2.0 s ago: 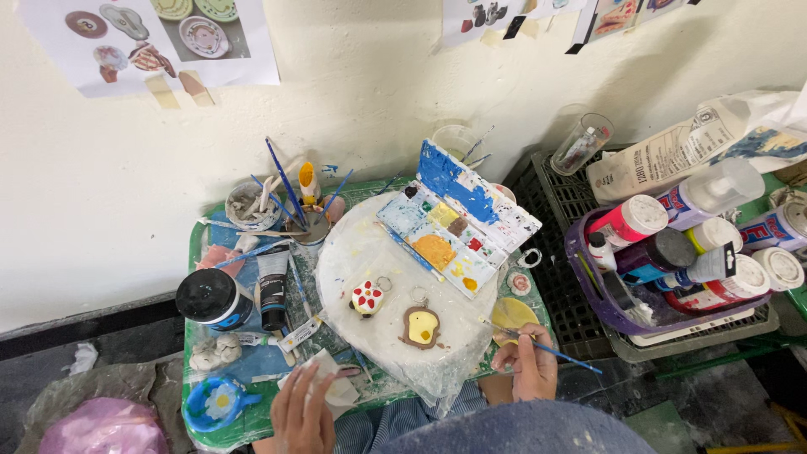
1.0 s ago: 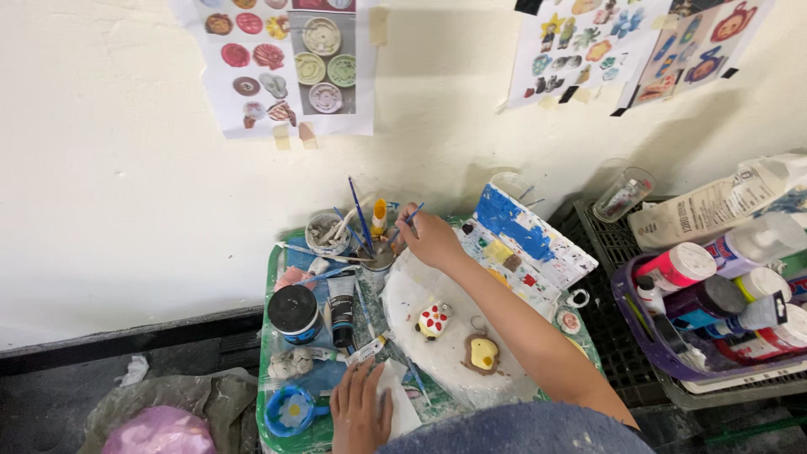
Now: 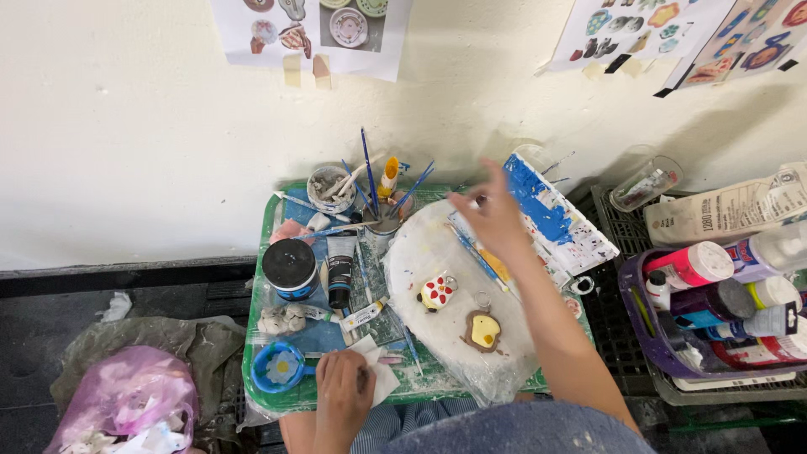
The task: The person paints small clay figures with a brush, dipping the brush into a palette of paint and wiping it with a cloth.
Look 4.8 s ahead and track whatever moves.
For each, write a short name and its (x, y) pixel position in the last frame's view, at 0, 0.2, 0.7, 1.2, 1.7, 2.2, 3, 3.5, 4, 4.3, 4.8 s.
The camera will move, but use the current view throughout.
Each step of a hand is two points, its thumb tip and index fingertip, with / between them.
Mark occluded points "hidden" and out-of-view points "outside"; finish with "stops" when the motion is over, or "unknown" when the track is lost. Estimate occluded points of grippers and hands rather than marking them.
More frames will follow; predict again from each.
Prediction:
light blue paint-speckled brush with white tip: (411, 347) (411, 347) (411, 347) (395, 356) (410, 379) (545, 342) (565, 262) (489, 178) (456, 176) stops
white wiping tissue: (375, 370) (372, 368) (378, 376) (379, 377) (378, 390) (350, 383) (344, 363) stops
folding paint palette: (535, 232) (535, 232) (535, 232) (535, 232) (535, 232) (535, 232) (534, 232) (508, 210) (503, 210) stops
clay toast keychain: (483, 330) (483, 330) (483, 330) (483, 330) (483, 330) (483, 330) (487, 342) (518, 322) stops
clay strawberry cake keychain: (436, 294) (436, 294) (436, 294) (436, 294) (436, 294) (436, 294) (437, 305) (462, 318) stops
left hand: (369, 370)/(361, 364) (375, 380)/(365, 370) (375, 365)/(370, 351) (376, 347)/(367, 327) (382, 350)/(378, 334) (421, 379)/(420, 368) (403, 338)/(405, 312) (399, 336)/(403, 313) (396, 327)/(403, 312) stops
right hand: (452, 199)/(482, 163) (471, 358)/(478, 349) (410, 377)/(402, 357) (414, 404)/(417, 401) (437, 407)/(445, 401) (515, 343)/(508, 338) (532, 255)/(537, 251) (471, 186)/(477, 183) (441, 188)/(445, 187) stops

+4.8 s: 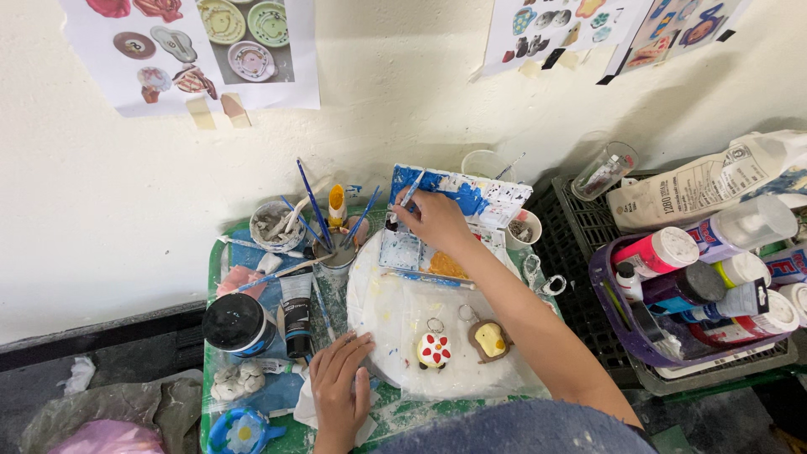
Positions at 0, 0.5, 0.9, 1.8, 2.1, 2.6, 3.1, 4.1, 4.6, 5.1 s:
light blue paint-speckled brush with white tip: (409, 194) (423, 194) (453, 216) (460, 183) (553, 190) (662, 237) (607, 293) (530, 323) (528, 336) (524, 340)
folding paint palette: (454, 227) (454, 227) (454, 227) (454, 227) (454, 227) (463, 234) (468, 237) stops
clay toast keychain: (489, 339) (489, 339) (489, 339) (489, 339) (489, 339) (492, 344) (482, 352) (473, 360) stops
clay strawberry cake keychain: (434, 349) (434, 349) (434, 349) (434, 349) (434, 349) (434, 353) (423, 350) (415, 351) stops
left hand: (360, 366)/(368, 347) (361, 367)/(367, 347) (359, 365)/(368, 348) (358, 367)/(367, 349) (358, 367)/(367, 349) (363, 365)/(369, 346) (368, 366)/(363, 334) (366, 363)/(359, 327) stops
right hand: (395, 209)/(399, 205) (404, 208)/(407, 205) (437, 226)/(433, 229) (439, 196)/(436, 197) (536, 194)/(524, 199) (680, 235)/(679, 235) (605, 291)/(583, 300) (502, 327)/(497, 335) (501, 337)/(495, 344) (499, 338)/(493, 345)

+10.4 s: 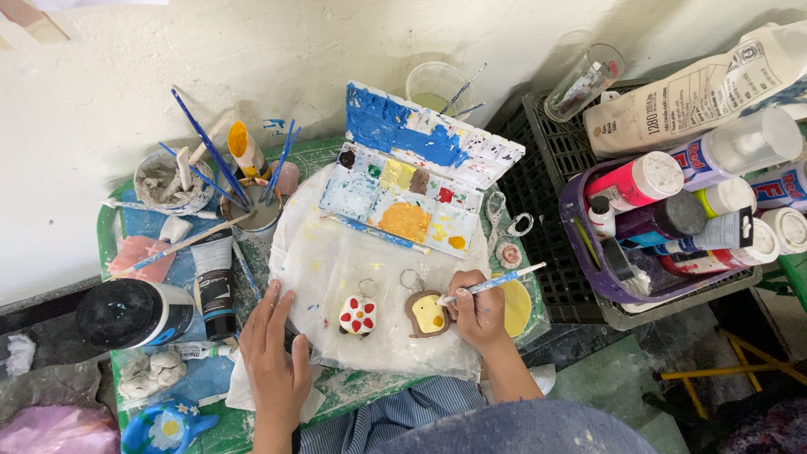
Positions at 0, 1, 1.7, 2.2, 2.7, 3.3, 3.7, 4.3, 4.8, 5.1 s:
light blue paint-speckled brush with white tip: (490, 282) (500, 281) (547, 262) (535, 271) (471, 194) (367, 153) (338, 136) (422, 154) (490, 233) (437, 204)
folding paint palette: (415, 173) (415, 173) (419, 175) (389, 171) (383, 169) (381, 164) (382, 166) (382, 166) (400, 179) (402, 174)
clay toast keychain: (427, 313) (427, 313) (431, 312) (448, 292) (449, 291) (447, 292) (444, 293) (444, 293) (438, 311) (439, 309)
clay strawberry cake keychain: (357, 315) (357, 315) (360, 316) (386, 319) (388, 317) (385, 316) (384, 317) (384, 317) (368, 324) (370, 323)
left hand: (300, 336)/(288, 296) (300, 336)/(287, 295) (302, 336)/(291, 297) (303, 338)/(297, 313) (303, 338)/(296, 316) (301, 337)/(295, 313) (300, 334)/(295, 312) (298, 337)/(294, 312) (298, 336)/(284, 301) (300, 337)/(282, 299)
right hand: (460, 286)/(454, 294) (468, 284)/(460, 291) (520, 254)/(513, 250) (500, 272)/(499, 275) (440, 209)/(439, 206) (349, 177)/(358, 171) (319, 160)/(326, 154) (408, 156)/(402, 161) (481, 237)/(463, 248) (425, 212)/(423, 208)

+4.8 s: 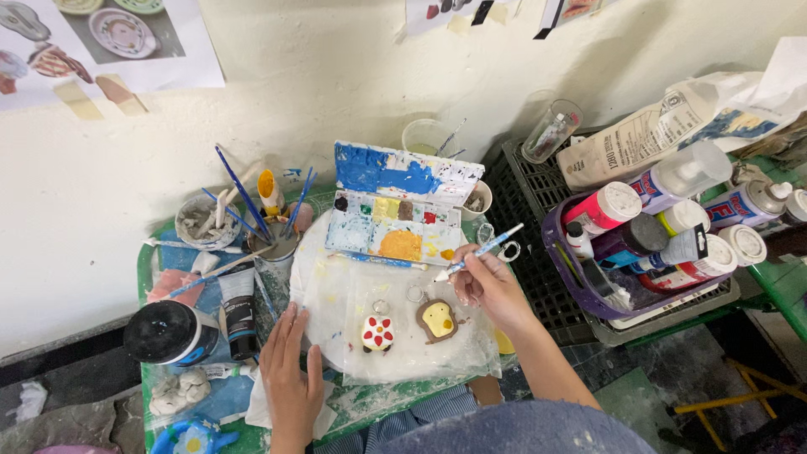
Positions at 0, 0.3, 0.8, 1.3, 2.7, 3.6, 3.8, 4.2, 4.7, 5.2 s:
light blue paint-speckled brush with white tip: (479, 251) (433, 228) (356, 175) (457, 208) (488, 291) stops
right hand: (472, 255)/(457, 265) (423, 235)/(421, 232) (344, 191)/(346, 188) (420, 235)/(419, 234) (459, 298)/(458, 300) stops

